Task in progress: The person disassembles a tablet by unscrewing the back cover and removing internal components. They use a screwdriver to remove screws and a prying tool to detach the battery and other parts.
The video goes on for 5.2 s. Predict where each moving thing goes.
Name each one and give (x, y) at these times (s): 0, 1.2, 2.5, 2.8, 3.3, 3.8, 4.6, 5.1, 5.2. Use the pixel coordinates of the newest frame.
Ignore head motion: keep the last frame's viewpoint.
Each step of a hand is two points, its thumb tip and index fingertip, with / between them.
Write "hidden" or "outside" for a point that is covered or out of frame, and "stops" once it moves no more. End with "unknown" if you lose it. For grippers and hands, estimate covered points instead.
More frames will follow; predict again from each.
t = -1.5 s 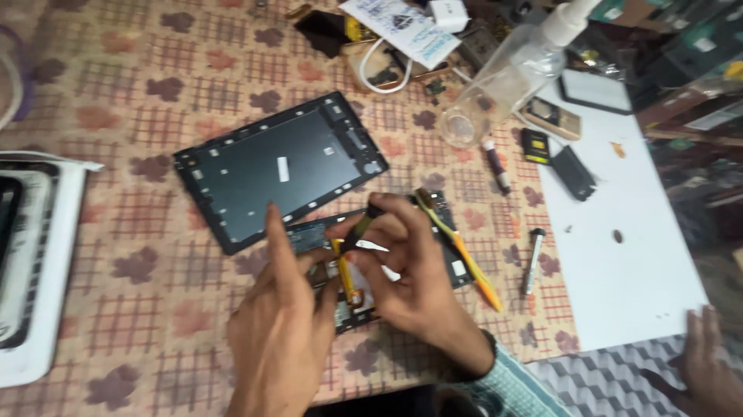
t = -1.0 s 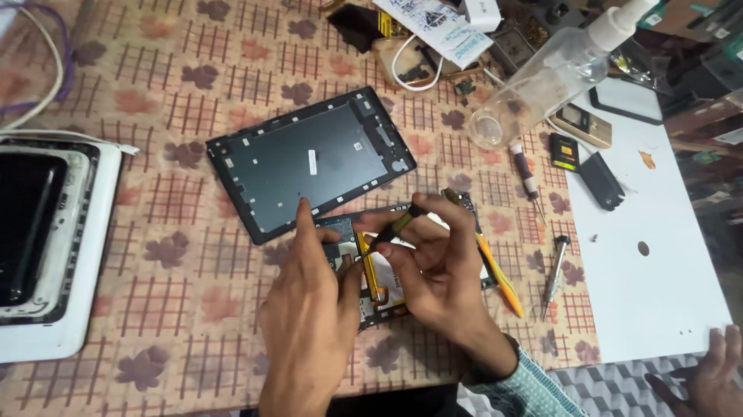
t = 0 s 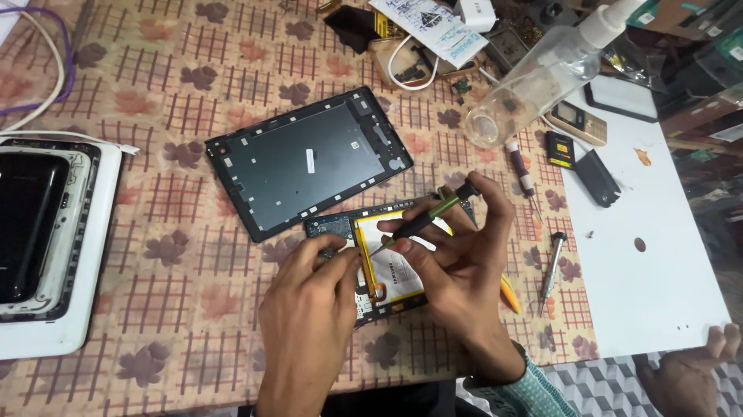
green and black precision screwdriver: (425, 218) (488, 284) (487, 299) (483, 296) (477, 291) (381, 224) (391, 218) (377, 227) (373, 234)
left hand: (354, 271)/(349, 246) (332, 260)/(336, 243) (343, 256)/(339, 244) (340, 255)/(330, 242) (354, 323)/(326, 267) (345, 324)/(338, 297) (348, 338)/(335, 301) stops
right hand: (402, 248)/(470, 178) (470, 302)/(530, 254) (465, 313)/(534, 266) (459, 312)/(531, 262) (459, 300)/(524, 257) (374, 245)/(414, 185) (380, 243)/(421, 185) (366, 253)/(388, 204) (362, 255)/(388, 201)

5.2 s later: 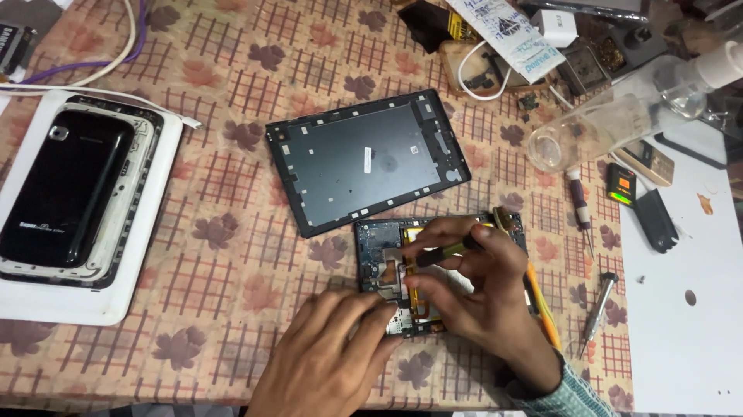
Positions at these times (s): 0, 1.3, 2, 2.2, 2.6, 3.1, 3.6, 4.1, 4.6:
green and black precision screwdriver: (443, 253) (441, 251) (472, 247) (484, 238) (506, 243) (521, 337) (505, 336) stops
left hand: (394, 348)/(382, 307) (412, 353)/(395, 309) (403, 306)/(395, 292) (368, 273)/(372, 267) (304, 192)/(296, 187) (384, 354)/(353, 312) (385, 350)/(358, 299) (379, 344)/(360, 307) (376, 345)/(365, 293)
right hand: (421, 270)/(474, 223) (420, 280)/(467, 221) (439, 273)/(519, 192) (450, 260)/(539, 188) (469, 258)/(571, 203) (492, 347)/(574, 303) (478, 349)/(556, 298) (477, 348)/(549, 297) (477, 347)/(547, 300)

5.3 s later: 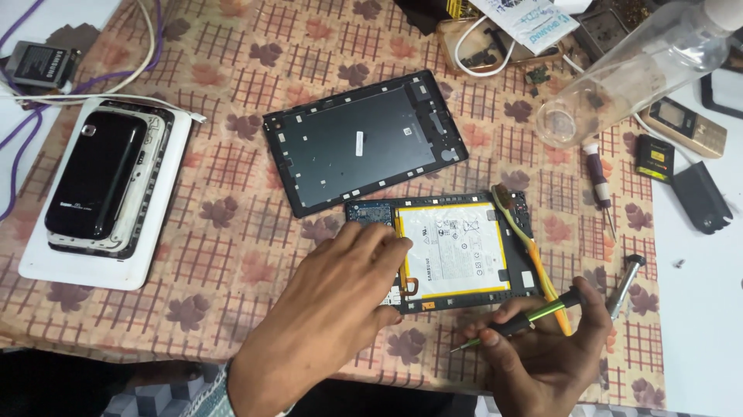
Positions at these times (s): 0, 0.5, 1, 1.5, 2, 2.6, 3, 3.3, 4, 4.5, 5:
green and black precision screwdriver: (518, 323) (516, 327) (518, 330) (524, 329) (524, 326) (500, 328) (511, 342) (469, 348) (435, 346) (422, 353) (418, 341)
small silver metal shield bracket: (392, 295) (385, 290) (341, 276) (297, 261) (252, 261) (257, 276) stops
left hand: (388, 322)/(392, 249) (393, 322)/(377, 267) (365, 298)/(375, 282) (268, 269)/(272, 245) (233, 287)/(233, 283) (383, 326)/(392, 296) (371, 281)/(386, 254) (375, 285)/(387, 255) (377, 287)/(386, 257) stops
right hand: (488, 330)/(573, 279) (487, 331)/(570, 281) (493, 334)/(575, 284) (496, 340)/(582, 288) (492, 336)/(573, 285) (476, 324)/(506, 310) (478, 343)/(507, 335) (444, 356)/(458, 353) (419, 345)/(437, 345) (416, 367)/(403, 350) (407, 361)/(407, 345)

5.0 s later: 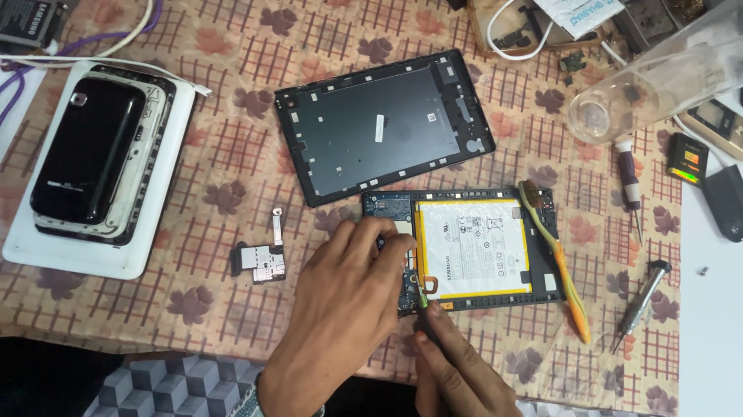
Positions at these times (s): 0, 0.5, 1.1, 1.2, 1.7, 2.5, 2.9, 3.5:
green and black precision screwdriver: (432, 330) (436, 314) (431, 310) (446, 314) (464, 328) (460, 318) (446, 312) (450, 322)
left hand: (394, 275)/(400, 244) (399, 271)/(402, 252) (396, 273)/(402, 246) (397, 274)/(401, 246) (415, 272)/(399, 246) (412, 279)/(401, 230) (407, 291)/(402, 249) (390, 295)/(384, 241)
right hand: (418, 348)/(422, 334) (433, 345)/(434, 324) (428, 337)/(436, 323) (441, 338)/(447, 323) (454, 336)/(463, 327) (445, 309)/(449, 288) (446, 333)/(450, 321) (447, 330)/(452, 315)

